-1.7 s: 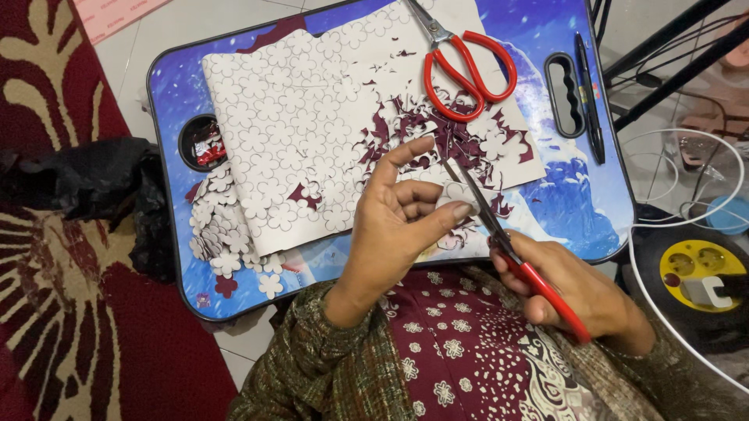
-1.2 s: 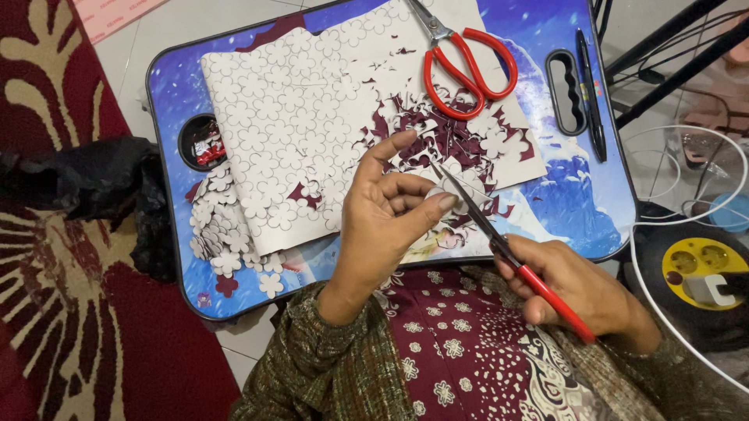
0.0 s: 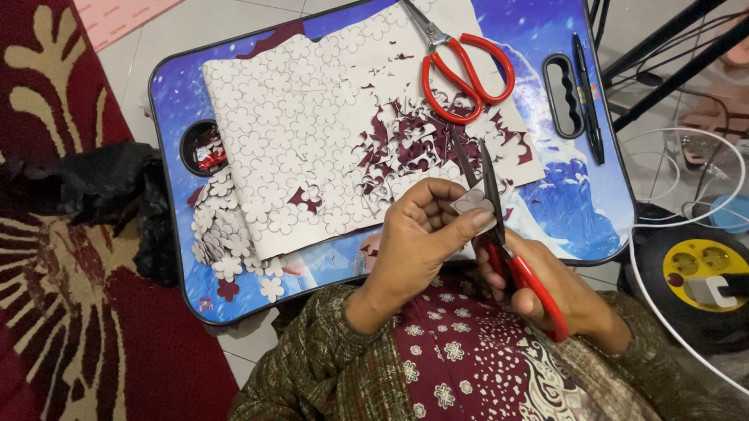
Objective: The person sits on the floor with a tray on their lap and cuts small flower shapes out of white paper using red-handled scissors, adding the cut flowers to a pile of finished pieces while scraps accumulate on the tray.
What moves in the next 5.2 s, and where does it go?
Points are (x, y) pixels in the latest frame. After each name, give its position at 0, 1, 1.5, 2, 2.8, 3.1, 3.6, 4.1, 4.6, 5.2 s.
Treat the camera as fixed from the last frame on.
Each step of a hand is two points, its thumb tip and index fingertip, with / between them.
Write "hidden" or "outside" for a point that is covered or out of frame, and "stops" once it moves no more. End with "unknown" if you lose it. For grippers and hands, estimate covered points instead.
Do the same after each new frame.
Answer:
small white and maroon paper flower: (472, 205) (471, 203) (469, 211) (456, 207) (443, 192) (442, 194) (454, 205) (454, 208) (451, 205) (444, 204)
left hand: (479, 220)/(470, 200) (475, 207)/(469, 186) (474, 218)/(468, 193) (455, 210)/(447, 182) (437, 188)/(429, 166) (453, 205)/(433, 161) (465, 219)/(445, 171) (464, 221)/(443, 168) (460, 218)/(440, 162) (446, 212)/(417, 147)
right hand: (531, 300)/(477, 260) (529, 295)/(480, 260) (537, 301)/(493, 264) (537, 305)/(509, 277) (522, 307)/(513, 281) (527, 303)/(491, 264) (522, 302)/(481, 249) (529, 310)/(487, 252) (534, 313)/(506, 275) (531, 315)/(514, 285)

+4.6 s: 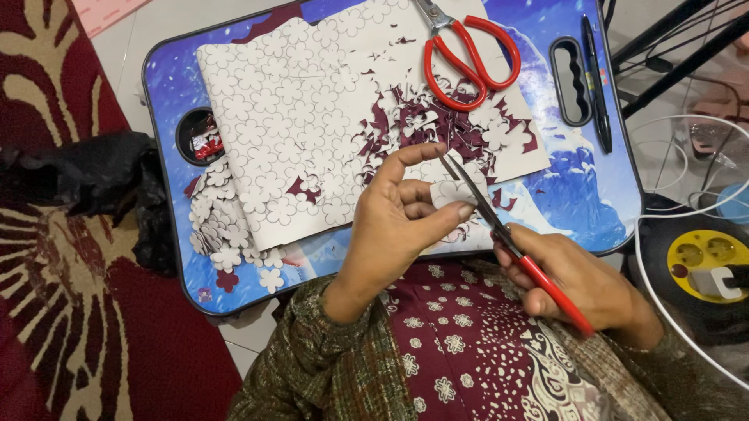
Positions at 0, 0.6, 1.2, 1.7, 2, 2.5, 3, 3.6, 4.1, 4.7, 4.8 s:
red-handled scissors: (511, 246) (511, 249) (507, 247) (506, 235) (503, 231) (502, 232) (504, 232) (507, 236) (510, 241) stops
small white and maroon paper flower: (453, 195) (446, 194) (447, 186) (471, 192) (476, 189) (475, 191) (476, 189) (472, 197) (457, 194) (446, 188) (442, 181)
left hand: (462, 208)/(442, 151) (448, 202)/(419, 136) (445, 194)/(424, 148) (475, 206)/(470, 197) (481, 203)/(471, 205) (481, 202)/(474, 203) (477, 195)/(476, 175) (473, 205)/(468, 179) (454, 199)/(445, 161) (441, 190)/(428, 150) (441, 186)/(426, 146)
right hand: (536, 305)/(508, 266) (534, 307)/(516, 276) (532, 309)/(510, 272) (539, 292)/(484, 257) (535, 289)/(473, 243) (531, 290)/(479, 246) (527, 285)/(478, 242) (543, 290)/(488, 254) (546, 295)/(508, 268) (545, 297)/(517, 278) (539, 298)/(515, 277)

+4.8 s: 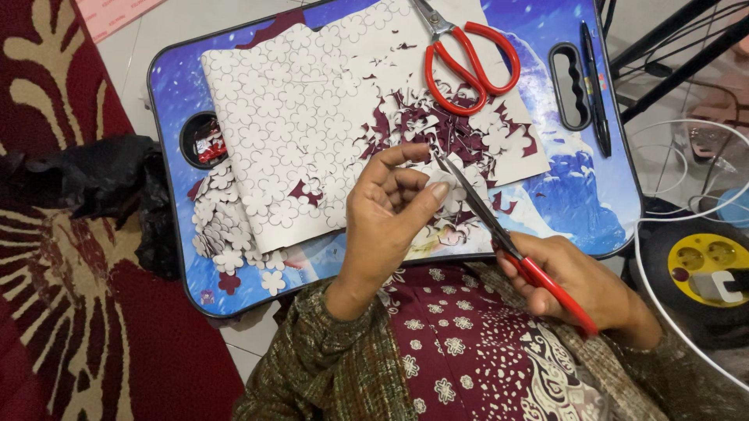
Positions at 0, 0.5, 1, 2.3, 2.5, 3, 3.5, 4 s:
red-handled scissors: (511, 249) (509, 244) (512, 250) (508, 247) (504, 239) (500, 234) (505, 237) (507, 239)
small white and maroon paper flower: (442, 185) (459, 199) (456, 197) (455, 192) (467, 189) (473, 190) (476, 199) (477, 206)
left hand: (441, 189)/(427, 150) (468, 212)/(448, 154) (457, 210)/(428, 142) (451, 197)/(426, 149) (466, 204)/(445, 159) (481, 206)/(464, 175) (478, 205)/(463, 170) (475, 213)/(459, 176)
right hand: (539, 301)/(515, 280) (534, 305)/(495, 251) (537, 311)/(506, 270) (535, 306)/(501, 268) (534, 295)/(486, 257) (530, 288)/(485, 257) (525, 289)/(482, 250) (544, 297)/(485, 259)

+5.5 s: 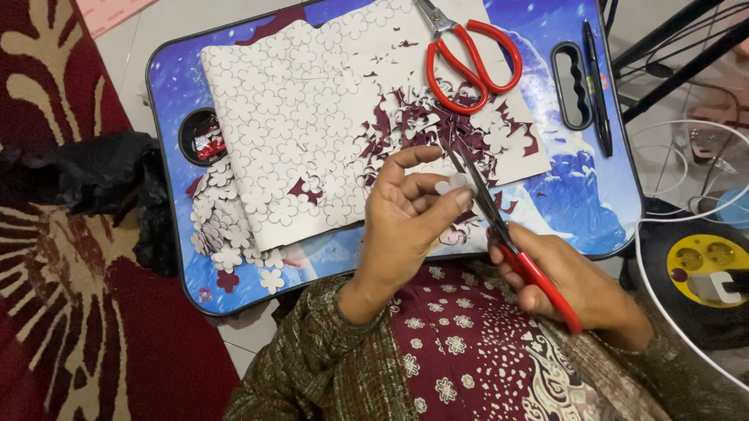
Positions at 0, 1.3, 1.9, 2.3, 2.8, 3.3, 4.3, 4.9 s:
small white and maroon paper flower: (456, 187) (444, 195) (441, 190) (471, 195) (473, 193) (478, 206) (452, 202) (442, 197)
left hand: (459, 197)/(438, 155) (444, 197)/(415, 140) (441, 193)/(417, 146) (466, 208)/(451, 172) (479, 206)/(467, 183) (481, 213)/(475, 186) (447, 201)/(437, 172) (437, 196)/(425, 169)
right hand: (527, 296)/(497, 262) (534, 310)/(517, 278) (529, 308)/(516, 277) (535, 292)/(479, 259) (526, 286)/(487, 262) (530, 292)/(478, 243) (534, 301)/(512, 276) (529, 306)/(521, 280)

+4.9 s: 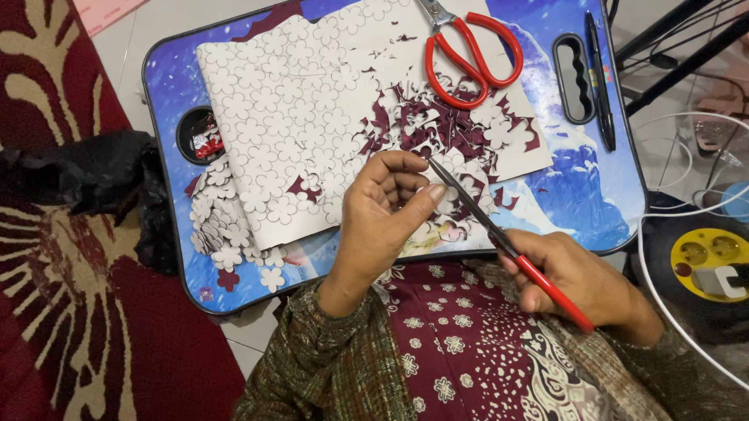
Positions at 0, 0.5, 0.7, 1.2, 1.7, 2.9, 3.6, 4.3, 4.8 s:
red-handled scissors: (507, 246) (535, 209) (534, 207) (529, 209) (517, 222) (513, 230) (513, 228) (517, 239) (515, 238)
small white and maroon paper flower: (442, 194) (389, 198) (369, 200) (321, 203) stops
palm-sized paper piece with flower outlines: hidden (431, 180) (431, 180) (451, 173) (426, 122) (470, 144) (485, 149) (491, 164) (470, 167)
left hand: (438, 192)/(425, 165) (251, 184)/(238, 177) (260, 195)/(236, 180) (444, 191)/(429, 158) (410, 121)/(389, 99) (462, 194)/(395, 94) (461, 187)/(382, 108) (455, 198)/(375, 99) (444, 199)/(368, 94)
right hand: (531, 303)/(523, 276) (534, 255)/(528, 241) (530, 251)/(526, 237) (524, 258)/(523, 238) (534, 281)/(514, 248) (538, 285)/(503, 256) (538, 288)/(499, 248) (549, 300)/(524, 270) (523, 292)/(534, 271)

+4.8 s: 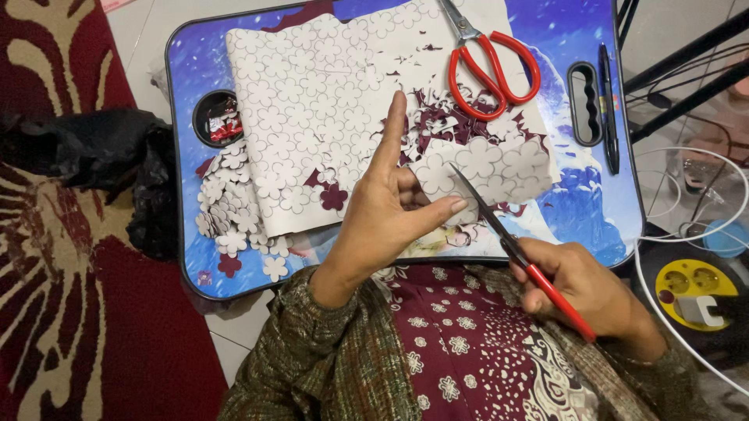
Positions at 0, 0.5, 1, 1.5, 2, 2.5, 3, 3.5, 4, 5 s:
palm-sized paper piece with flower outlines: (482, 175) (471, 201) (481, 211) (473, 209) (453, 207) (463, 210) (468, 218) (465, 220) (464, 196) (469, 199)
left hand: (456, 203)/(392, 95) (459, 193)/(403, 107) (473, 199)/(431, 119) (465, 196)/(423, 118) (449, 193)/(401, 115) (461, 199)/(413, 118) (473, 207)/(423, 120) (470, 210)/(418, 115) (466, 197)/(403, 112) (478, 212)/(427, 117)
right hand: (522, 302)/(530, 284) (518, 291)/(506, 272) (531, 288)/(487, 259) (532, 289)/(504, 276) (516, 287)/(516, 277) (526, 290)/(494, 256) (522, 290)/(493, 258) (528, 298)/(506, 271) (524, 292)/(507, 270) (525, 293)/(491, 247)

